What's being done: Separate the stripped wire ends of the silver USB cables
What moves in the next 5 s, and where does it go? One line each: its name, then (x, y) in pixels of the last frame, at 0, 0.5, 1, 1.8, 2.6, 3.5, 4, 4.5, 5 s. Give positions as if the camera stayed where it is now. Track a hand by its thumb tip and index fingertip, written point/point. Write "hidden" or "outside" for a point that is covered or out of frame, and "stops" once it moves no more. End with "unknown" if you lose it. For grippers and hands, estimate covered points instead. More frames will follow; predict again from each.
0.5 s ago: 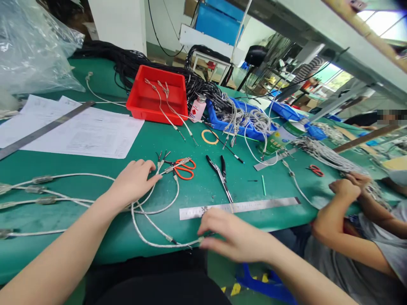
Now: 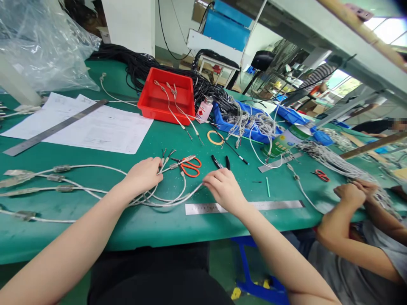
single silver USB cable: (149, 203) (163, 188) (161, 176) (148, 201) (161, 195) (167, 198) (168, 198) (159, 197) (156, 200)
left hand: (162, 173)/(163, 168) (191, 184)/(193, 190) (182, 187)/(181, 187) (148, 173)/(152, 169) (194, 169)/(183, 169) (198, 178)/(187, 179) (196, 175)/(195, 179) (188, 166)/(188, 168) (187, 166)/(183, 171)
right hand: (205, 185)/(202, 185) (215, 173)/(211, 166) (225, 138)/(217, 141) (187, 163)/(179, 168) (202, 161)/(198, 162) (195, 163)/(197, 170) (194, 165)/(190, 164) (188, 170)/(191, 177) (183, 173)/(184, 179)

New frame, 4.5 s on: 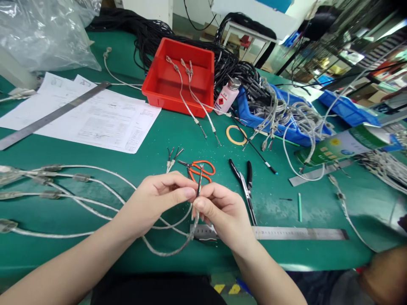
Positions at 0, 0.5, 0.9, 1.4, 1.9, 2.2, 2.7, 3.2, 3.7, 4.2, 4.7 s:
single silver USB cable: (146, 242) (143, 245) (142, 242) (145, 239) (146, 243) (146, 245) (143, 246) (141, 247) stops
left hand: (195, 189)/(196, 191) (194, 189)/(188, 197) (190, 188)/(188, 195) (192, 190)/(189, 193) (188, 188)/(183, 197) (189, 186)/(185, 194) (185, 181)/(182, 186) (183, 180)/(178, 185) stops
right hand: (194, 200)/(199, 206) (187, 202)/(188, 204) (190, 197)/(185, 205) (185, 204)/(193, 201) (182, 205)/(189, 205) (180, 208)/(190, 207) (174, 214)/(185, 211) (173, 212)/(179, 215) (171, 214)/(178, 216) stops

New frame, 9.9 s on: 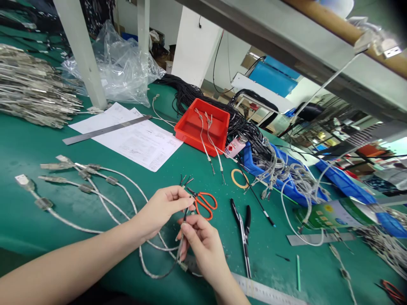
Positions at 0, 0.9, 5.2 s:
single silver USB cable: (142, 264) (143, 262) (251, 263)
left hand: (195, 198)/(189, 205) (196, 197)/(191, 205) (188, 265)/(192, 264)
right hand: (182, 223)/(180, 227) (184, 222)/(182, 226) (303, 233)/(293, 251)

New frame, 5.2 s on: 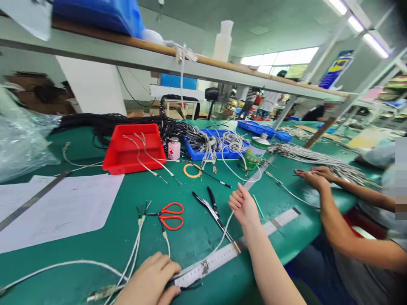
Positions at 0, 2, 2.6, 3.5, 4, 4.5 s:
single silver USB cable: (226, 230) (214, 147) hidden hidden hidden hidden
small bunch of silver USB cables: (108, 284) (108, 284) outside outside outside (68, 297)
left hand: (178, 285)/(184, 279) (167, 249)/(173, 254) (142, 241)/(139, 239) (158, 242)/(157, 246) (149, 226)/(156, 232) (148, 230)/(143, 249)
right hand: (238, 182)/(242, 198) (209, 152)/(210, 151) (173, 252)/(175, 252) (158, 242)/(148, 233) (156, 219)/(156, 222) (149, 243)/(154, 243)

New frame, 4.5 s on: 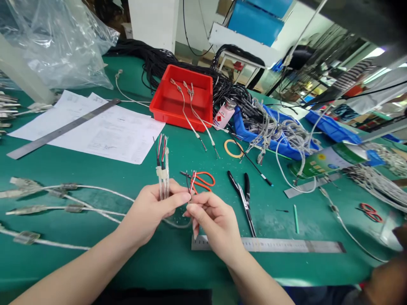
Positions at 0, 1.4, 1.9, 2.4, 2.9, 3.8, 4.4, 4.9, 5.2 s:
small bunch of silver USB cables: (114, 216) (109, 214) (110, 213) (111, 211) (114, 210) (114, 211) (115, 211) (112, 208) (114, 206)
left hand: (191, 192)/(181, 207) (182, 190)/(179, 196) (182, 192)/(178, 196) (184, 190)/(180, 197) (177, 177)/(185, 191) (187, 191)/(184, 191) (187, 188)/(185, 196) (184, 188)/(181, 196) (184, 194)/(184, 199)
right hand: (189, 205)/(189, 205) (170, 220)/(180, 219) (166, 225)/(183, 221) (167, 224)/(176, 224) (204, 193)/(201, 195) (180, 218)/(189, 223) (179, 215)/(185, 220) (176, 222)/(182, 223) (183, 215)/(187, 218)

